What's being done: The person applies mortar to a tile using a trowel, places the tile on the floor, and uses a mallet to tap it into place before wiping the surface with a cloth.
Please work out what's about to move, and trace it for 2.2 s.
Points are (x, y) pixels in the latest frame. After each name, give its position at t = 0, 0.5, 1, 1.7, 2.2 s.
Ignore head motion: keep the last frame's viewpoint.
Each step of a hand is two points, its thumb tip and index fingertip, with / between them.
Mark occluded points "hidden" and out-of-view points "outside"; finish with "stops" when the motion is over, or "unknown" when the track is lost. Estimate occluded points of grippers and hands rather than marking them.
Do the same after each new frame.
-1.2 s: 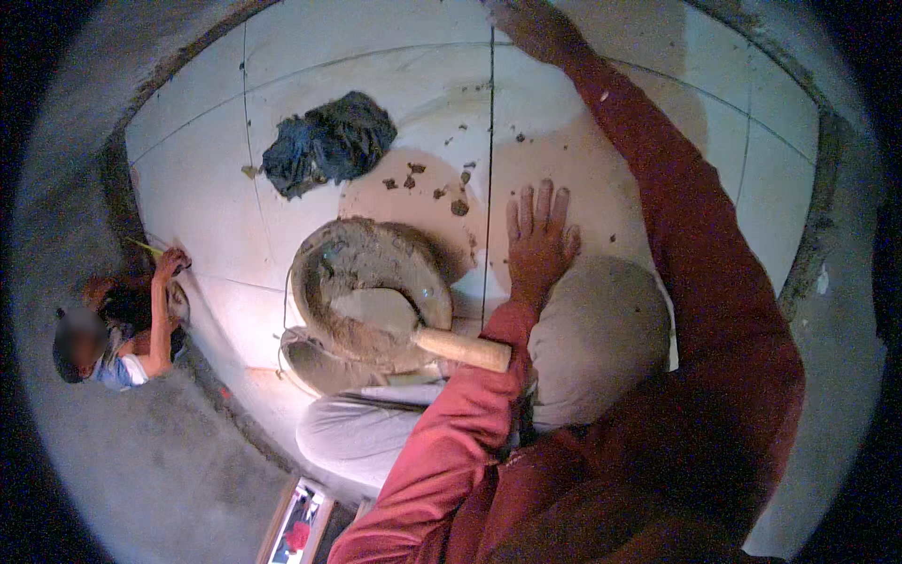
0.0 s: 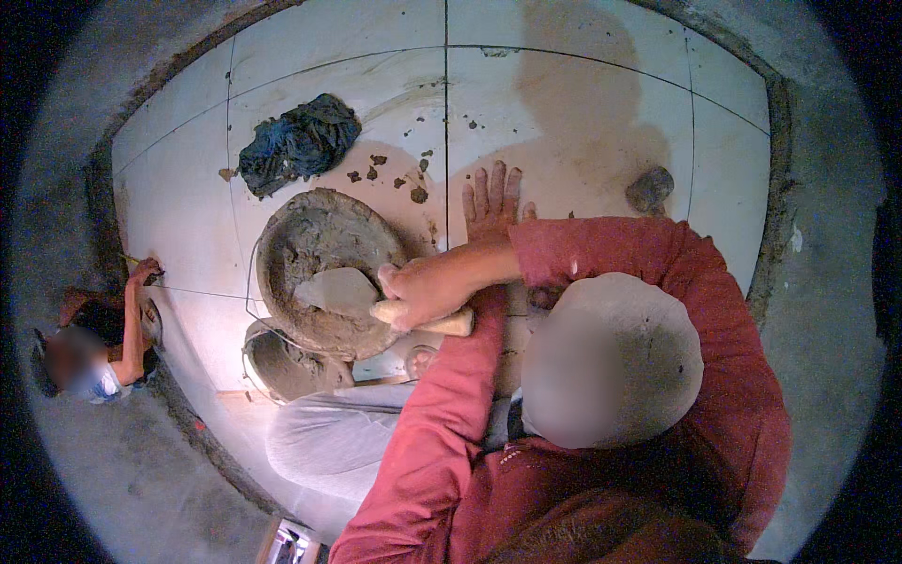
wooden-handled metal trowel: (372, 303) (486, 181) (511, 37) outside hidden
right hand: (397, 338)/(389, 289) (483, 207)/(468, 166) (547, 63)/(540, 43) (662, 24)/(663, 8) outside

